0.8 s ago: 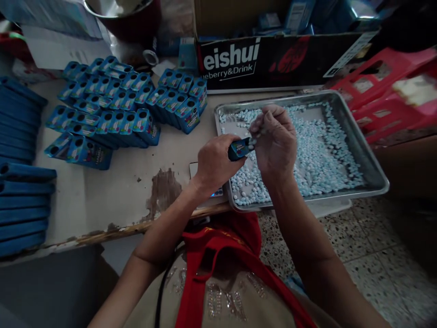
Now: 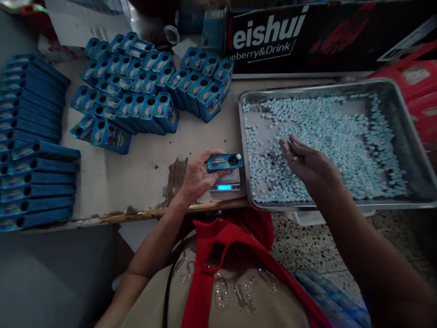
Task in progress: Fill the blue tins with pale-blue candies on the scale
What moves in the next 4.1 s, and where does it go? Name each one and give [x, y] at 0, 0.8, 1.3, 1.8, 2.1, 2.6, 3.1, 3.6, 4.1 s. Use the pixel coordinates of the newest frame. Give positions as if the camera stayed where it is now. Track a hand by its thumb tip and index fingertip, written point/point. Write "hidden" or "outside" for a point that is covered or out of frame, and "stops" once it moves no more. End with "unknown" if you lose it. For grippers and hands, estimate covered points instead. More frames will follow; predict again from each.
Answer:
left hand: [228, 171]/[224, 156] [238, 165]/[230, 148] [241, 169]/[243, 154] [238, 173]/[239, 161] [223, 171]/[218, 155] [200, 173]/[194, 155] [202, 174]/[196, 161] [205, 180]/[197, 164] [199, 180]/[194, 165]
right hand: [286, 145]/[292, 138] [282, 150]/[284, 147] [267, 151]/[272, 154] [247, 151]/[259, 154] [230, 164]/[228, 164] [260, 184]/[252, 163] [265, 170]/[268, 168] [252, 165]/[252, 162] [240, 164]/[230, 163]

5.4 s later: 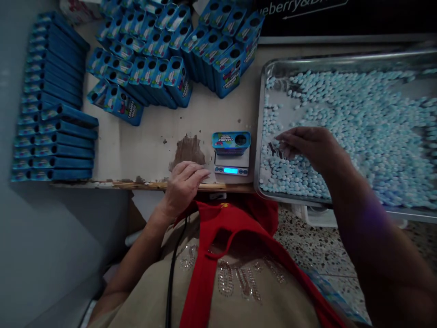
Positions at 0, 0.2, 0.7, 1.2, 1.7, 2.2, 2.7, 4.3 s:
left hand: [206, 174]/[210, 174] [205, 166]/[206, 164] [228, 136]/[236, 129] [191, 139]/[190, 135] [188, 151]/[190, 146] [198, 149]/[199, 144] [191, 151]/[190, 146] [207, 159]/[204, 141]
right hand: [273, 139]/[278, 140] [273, 141]/[276, 143] [257, 134]/[249, 138] [282, 147]/[276, 146] [284, 170]/[281, 170] [268, 155]/[267, 150] [246, 141]/[234, 149] [277, 161]/[276, 161]

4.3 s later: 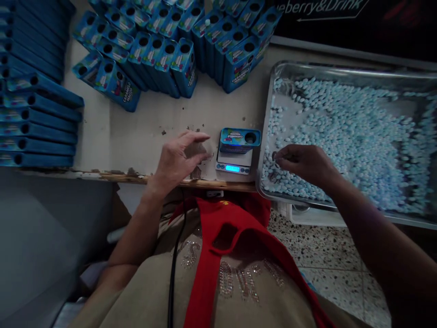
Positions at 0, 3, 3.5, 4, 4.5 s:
blue candy tin: [118, 87] [118, 87] [251, 134] [312, 120] [268, 122]
left hand: [209, 154]/[208, 136] [179, 136]/[180, 130] [250, 146]/[246, 127] [296, 134]/[309, 112] [268, 136]/[257, 115]
right hand: [276, 162]/[274, 162] [287, 161]/[288, 162] [323, 120]/[288, 124] [429, 41]/[383, 76] [351, 119]/[362, 123]

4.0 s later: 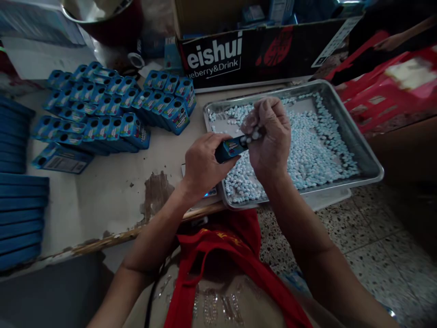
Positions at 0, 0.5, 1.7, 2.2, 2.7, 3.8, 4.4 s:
blue candy tin: [231, 149] [206, 158] [198, 177] [204, 171] [248, 168] [196, 176] [196, 175]
left hand: [235, 156]/[233, 141] [213, 166]/[201, 152] [181, 189]/[159, 174] [204, 179]/[200, 164] [246, 153]/[250, 156] [195, 186]/[180, 164] [145, 194]/[131, 183]
right hand: [256, 98]/[253, 115] [274, 129]/[282, 130] [254, 159]/[252, 159] [231, 155]/[231, 158] unknown

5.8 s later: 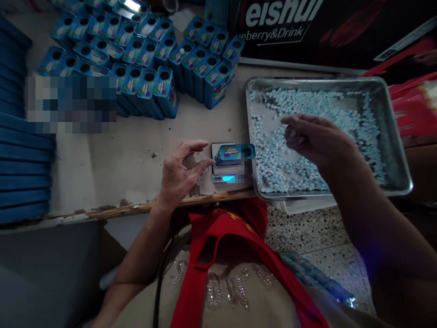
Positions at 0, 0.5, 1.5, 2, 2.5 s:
blue candy tin: [235, 153] [235, 153] outside outside hidden
blue candy tin: [165, 91] [165, 91] [169, 103] [206, 131] [239, 155]
blue candy tin: [76, 103] [76, 103] [76, 103] [76, 103] [73, 115]
left hand: [217, 160]/[209, 144] [230, 167]/[219, 135] outside outside [75, 117]/[60, 95]
right hand: [277, 123]/[284, 127] [282, 138]/[285, 133] [173, 102]/[169, 104] unknown

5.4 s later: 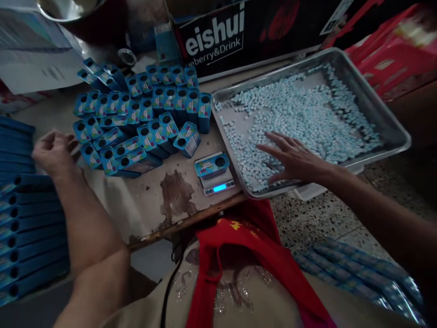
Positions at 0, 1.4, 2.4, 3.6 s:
blue candy tin: [212, 167] [249, 134] [210, 162] [225, 160]
right hand: [269, 173]/[255, 149] [302, 77]/[284, 105] [266, 156]/[271, 153] [272, 165]/[271, 165]

